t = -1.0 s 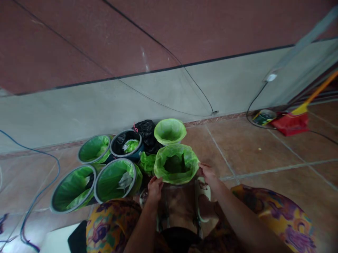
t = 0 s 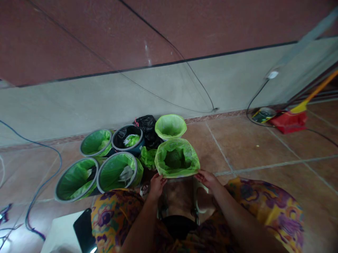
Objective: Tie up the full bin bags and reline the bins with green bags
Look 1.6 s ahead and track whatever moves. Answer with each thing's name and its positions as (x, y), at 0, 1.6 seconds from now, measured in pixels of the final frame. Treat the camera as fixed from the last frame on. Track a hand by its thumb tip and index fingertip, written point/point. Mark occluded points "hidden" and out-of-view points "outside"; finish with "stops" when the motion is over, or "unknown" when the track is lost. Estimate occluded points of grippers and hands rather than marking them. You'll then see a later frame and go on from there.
left hand: (164, 175)/(162, 174) (163, 156)/(157, 151)

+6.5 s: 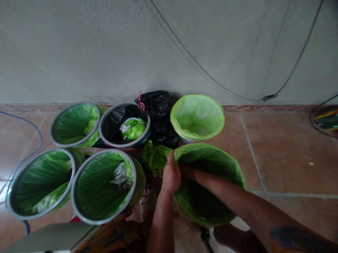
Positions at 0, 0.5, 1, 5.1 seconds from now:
left hand: (177, 164)/(174, 150) (178, 165)/(175, 151) (178, 165)/(175, 151) (183, 195)/(179, 181)

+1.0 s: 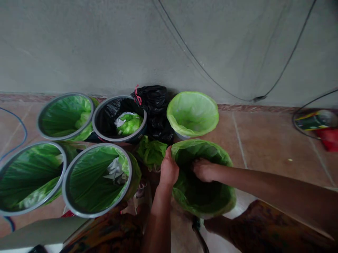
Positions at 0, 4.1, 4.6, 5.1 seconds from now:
left hand: (173, 160)/(170, 146) (177, 188)/(174, 175) unknown

